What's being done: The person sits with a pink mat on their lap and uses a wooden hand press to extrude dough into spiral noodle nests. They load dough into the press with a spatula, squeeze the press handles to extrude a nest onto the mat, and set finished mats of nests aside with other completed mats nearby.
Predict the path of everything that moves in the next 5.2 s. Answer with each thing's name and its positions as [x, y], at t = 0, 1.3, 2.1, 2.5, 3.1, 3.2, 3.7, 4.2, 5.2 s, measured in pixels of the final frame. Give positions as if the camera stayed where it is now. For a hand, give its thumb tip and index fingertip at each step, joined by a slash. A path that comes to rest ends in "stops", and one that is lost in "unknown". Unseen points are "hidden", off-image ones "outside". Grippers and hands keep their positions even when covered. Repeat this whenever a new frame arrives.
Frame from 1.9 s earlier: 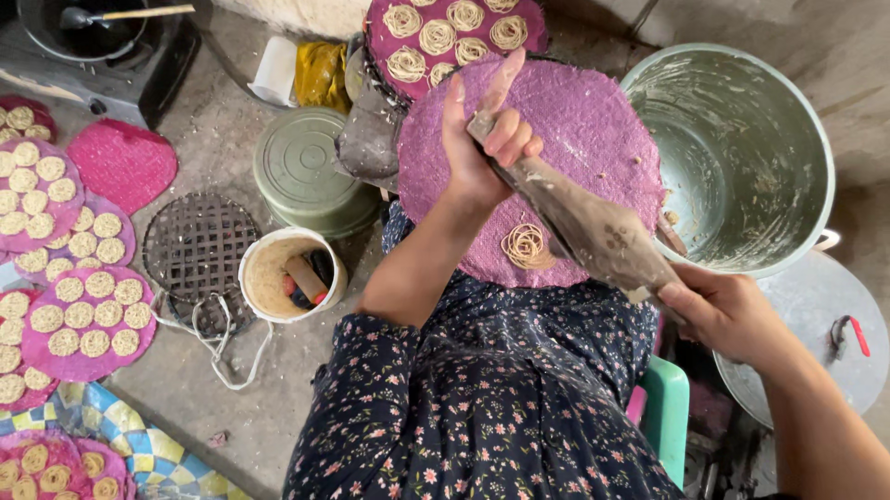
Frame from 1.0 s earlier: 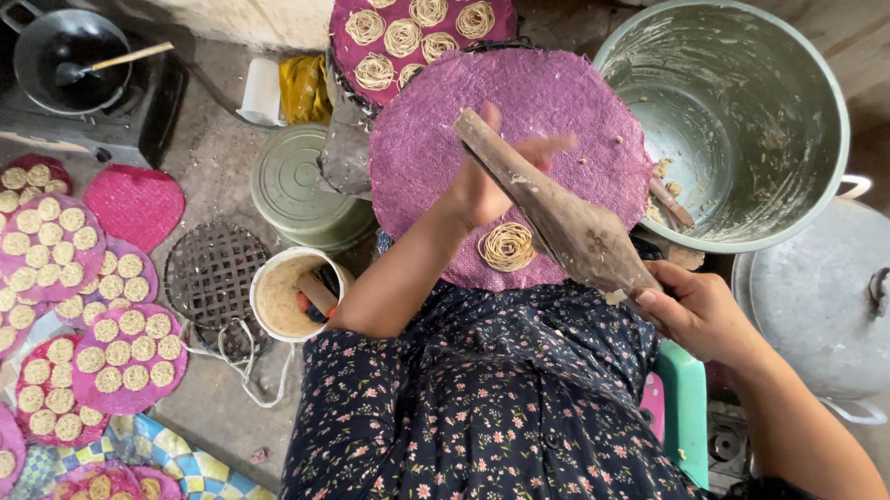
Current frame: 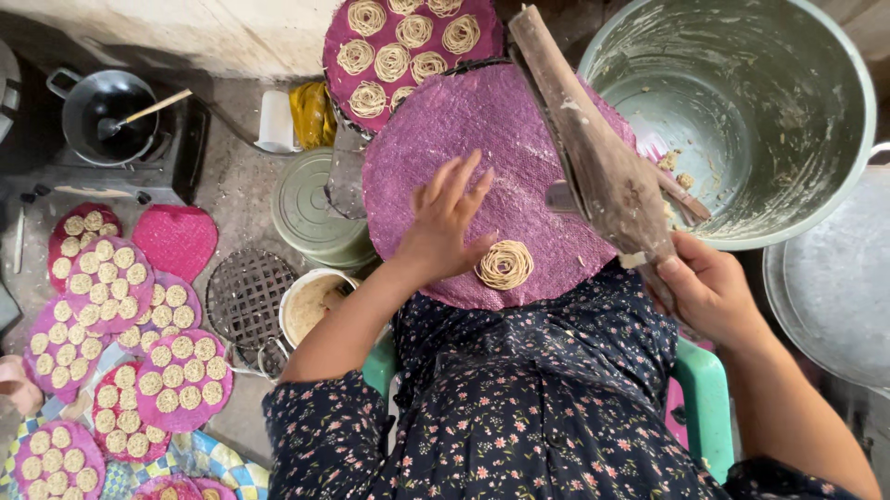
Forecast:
wooden press half with plunger: [605, 164] outside [562, 175] [520, 178] [537, 181] [532, 181] [511, 176] [509, 189] [541, 236]
wooden press half with metal barrel: [574, 187] [598, 188] [405, 207] [375, 199] [390, 201] [384, 203] [350, 222] [338, 233] [376, 240]
long wooden spatula: [683, 197] [683, 197] [683, 197] [683, 197] [683, 197] [683, 197] [683, 197] [683, 197] [644, 157]
lump of dough: hidden [675, 212] [675, 212] [675, 212] [653, 224] [647, 224] [689, 173] [724, 168] [621, 195]
left hand: [491, 240]/[487, 177] [607, 203]/[602, 180] [436, 206]/[424, 179] [410, 205]/[395, 180] [425, 207]/[407, 180] [424, 207]/[405, 183] [395, 213]/[366, 186] [389, 221]/[369, 190] [429, 254]/[417, 220]
right hand: [660, 260]/[639, 253] outside [667, 190]/[667, 179] [614, 197]/[615, 186] [619, 229]/[624, 213] [611, 234]/[618, 217] [677, 155]/[658, 160] [758, 120]/[728, 146] [638, 182]/[653, 176]

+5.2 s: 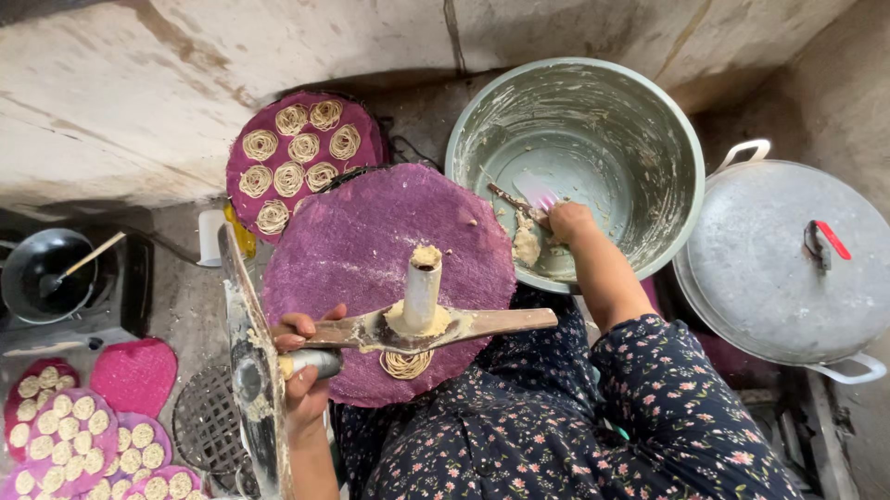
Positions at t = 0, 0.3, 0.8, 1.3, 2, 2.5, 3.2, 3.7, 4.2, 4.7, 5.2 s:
wooden press half with plunger: [419, 325] [432, 317] [464, 309] [466, 307] [450, 311] [441, 320] [502, 329] [588, 286] [562, 285] [571, 300] [561, 274]
wooden press half with metal barrel: [257, 375] [274, 357] [312, 327] [318, 324] [300, 326] [287, 346] [429, 271] [543, 244] [522, 214] [537, 229] [507, 199]
long wooden spatula: [528, 210] [546, 210] [567, 232] [595, 235] [559, 244] [558, 253] [655, 222] [707, 191] [693, 199] [624, 204] [692, 218]
lump of dough: [526, 243] [526, 243] [506, 245] [506, 243] [493, 242] [491, 258] [562, 200] [537, 236] [498, 204] [523, 214] [489, 194]
left hand: [316, 371]/[296, 345] [327, 357]/[309, 331] [360, 335]/[347, 307] [367, 332]/[355, 301] [350, 341]/[338, 309] [339, 351]/[322, 323] [464, 282]/[463, 259] [537, 237]/[530, 234] [531, 198]/[521, 204] [537, 206]/[531, 206] [519, 193]/[509, 174]
right hand: [540, 226]/[552, 217] [563, 223]/[555, 210] [562, 239]/[566, 236] [595, 243]/[599, 245] [542, 249]/[539, 248] [547, 257]/[549, 257] [665, 229]/[652, 236] [677, 195]/[683, 179] [650, 154]/[675, 141] [572, 218]/[559, 211] [677, 187]/[696, 157]

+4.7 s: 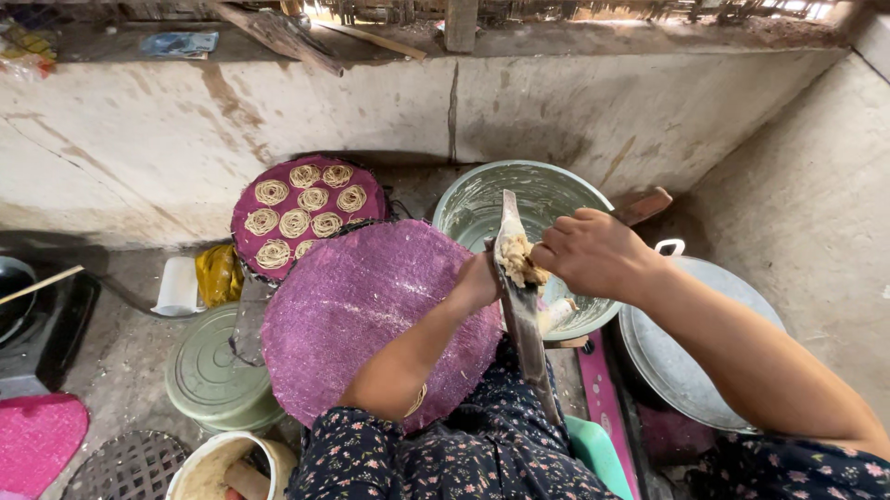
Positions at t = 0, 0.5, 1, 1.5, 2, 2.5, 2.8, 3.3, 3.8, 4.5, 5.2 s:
wooden press half with plunger: [545, 347] [535, 326] [526, 340] [539, 336] [539, 342] [536, 341] [529, 349] [536, 323] [521, 321] [524, 332] [537, 316]
wooden press half with metal barrel: [517, 285] [493, 260] [495, 271] [503, 270] [500, 269] [519, 278] [505, 273] [510, 262] [485, 257] [496, 267] [495, 249]
long wooden spatula: [605, 225] [648, 227] [636, 222] [588, 288] [585, 289] [649, 225] [595, 233] [635, 197] [637, 204] [605, 182] [559, 218]
lump of dough: [517, 257] [493, 238] [498, 250] [498, 243] [509, 252] [532, 253] [508, 248] [515, 242] [492, 232] [499, 245] [491, 225]
left hand: [519, 265]/[512, 266] [503, 254]/[495, 241] [501, 253]/[503, 259] [505, 233]/[502, 228] [497, 250]/[494, 250] [520, 274]/[515, 258] [515, 271]/[506, 268] [511, 258]/[501, 258] [501, 249]/[494, 239] [501, 266]/[486, 256] [502, 241]/[496, 236]
right hand: [556, 260]/[546, 254] [630, 238]/[640, 219] [608, 238]/[610, 226] [569, 290]/[585, 279] [575, 291]/[588, 284] [617, 247]/[633, 238] [547, 262]/[540, 252] [585, 222]/[593, 220] [604, 217]/[617, 209] [572, 213]/[577, 212] [551, 223]/[566, 213]

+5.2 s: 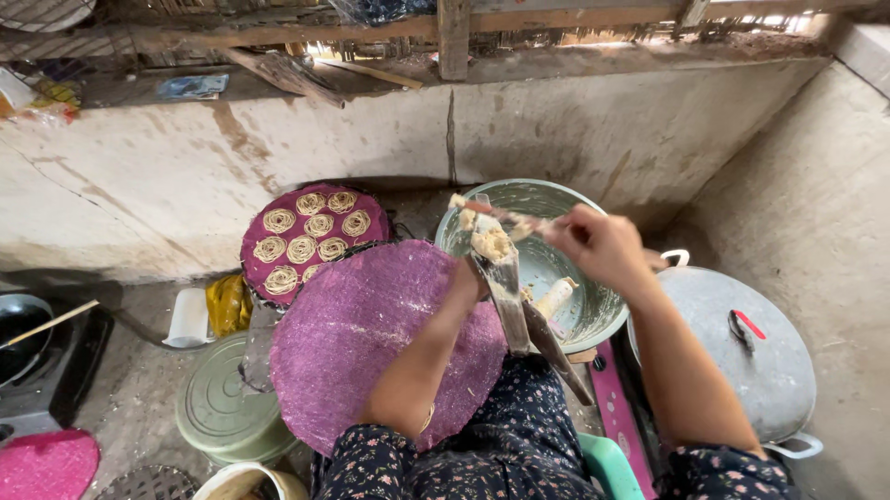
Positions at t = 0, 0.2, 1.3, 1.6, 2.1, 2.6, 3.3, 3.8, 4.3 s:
wooden press half with plunger: [542, 331] [536, 327] [525, 314] [469, 301] [453, 313] [518, 337] [515, 259] [514, 251] [459, 281]
wooden press half with metal barrel: [498, 267] [494, 265] [475, 250] [361, 256] [345, 278] [424, 244] [452, 246] [456, 239] [320, 249]
long wooden spatula: [556, 232] [560, 267] [586, 280] [593, 295] [565, 323] [564, 309] [588, 313] [577, 308] [556, 328]
lump of dough: [492, 243] [489, 242] [475, 239] [360, 252] [345, 275] [420, 241] [452, 245] [455, 236] [318, 249]
left hand: [503, 258]/[498, 253] [504, 261]/[488, 256] [488, 245]/[487, 243] [403, 268]/[395, 243] [389, 293]/[380, 262] [450, 269]/[456, 247] [471, 237]/[468, 224] [462, 224]/[470, 218] [380, 258]/[366, 231]
right hand: [548, 236]/[562, 227] [546, 270]/[561, 263] [585, 289]/[592, 284] [596, 302]/[606, 301] [550, 321]/[567, 316] [561, 321]/[566, 314] [595, 322]/[600, 321] [573, 312]/[585, 302] [563, 292]/[545, 286]

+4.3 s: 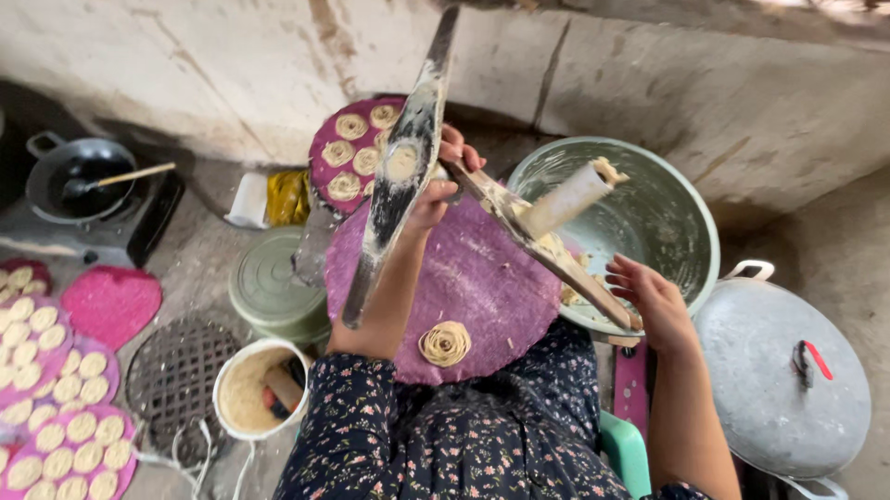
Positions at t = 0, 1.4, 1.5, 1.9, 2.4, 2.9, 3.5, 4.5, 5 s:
wooden press half with plunger: [535, 233] [506, 311] [502, 317] [491, 264] [476, 263] [477, 263] [471, 278] [461, 252] [454, 273]
wooden press half with metal barrel: [402, 164] [435, 334] [440, 335] [453, 276] [439, 290] [448, 284] [443, 295] [434, 274] [416, 279]
left hand: [460, 188]/[453, 156] [436, 358]/[446, 307] [447, 358]/[453, 319] [468, 296]/[459, 262] [345, 206]/[370, 114] [325, 172]/[383, 141] [334, 186]/[377, 167] [319, 173]/[364, 142] [288, 182]/[343, 144]
right hand: [633, 272]/[611, 260] [502, 402]/[536, 327] [493, 401]/[527, 329] [520, 361]/[523, 278] [569, 311]/[511, 313] [548, 304]/[533, 313] [539, 327]/[515, 321] [517, 284]/[507, 303] [530, 314]/[528, 323]

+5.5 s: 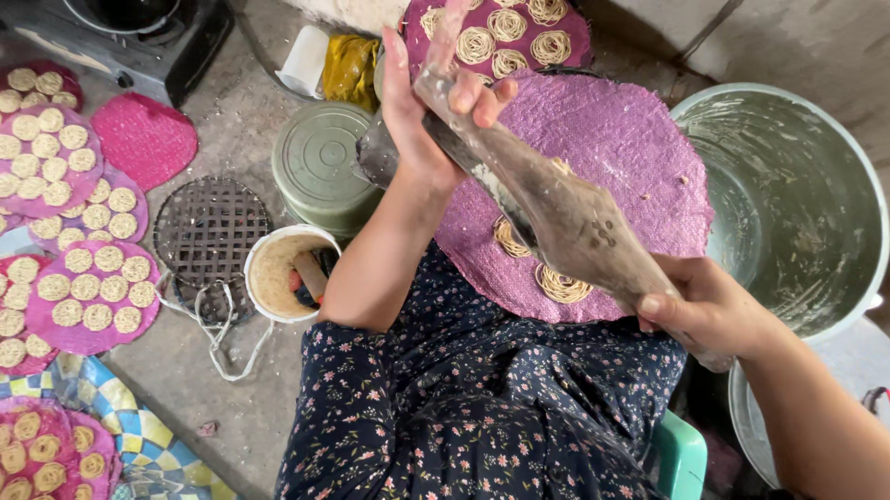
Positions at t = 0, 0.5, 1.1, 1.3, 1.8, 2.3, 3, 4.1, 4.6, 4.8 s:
wooden press half with plunger: [573, 222] [593, 238] [602, 217] [635, 212] [579, 148] [558, 148] [515, 131] [560, 147] [592, 162] [624, 171]
wooden press half with metal barrel: [517, 217] [547, 223] [555, 197] [588, 198] [542, 168] [520, 159] [481, 137] [526, 148] [553, 165] [589, 188]
left hand: [377, 44]/outside [503, 78]/[584, 102] [520, 203]/[505, 223] [514, 227]/[501, 200] outside outside outside [516, 158]/[510, 150] outside outside
right hand: [648, 307]/[622, 278] [650, 323]/[643, 279] [643, 306]/[633, 267] [673, 310]/[652, 290] [641, 211]/[603, 231] [606, 194]/[594, 205] [579, 196]/[585, 176] [609, 218]/[606, 197] [654, 233]/[618, 237] [677, 231]/[644, 255]

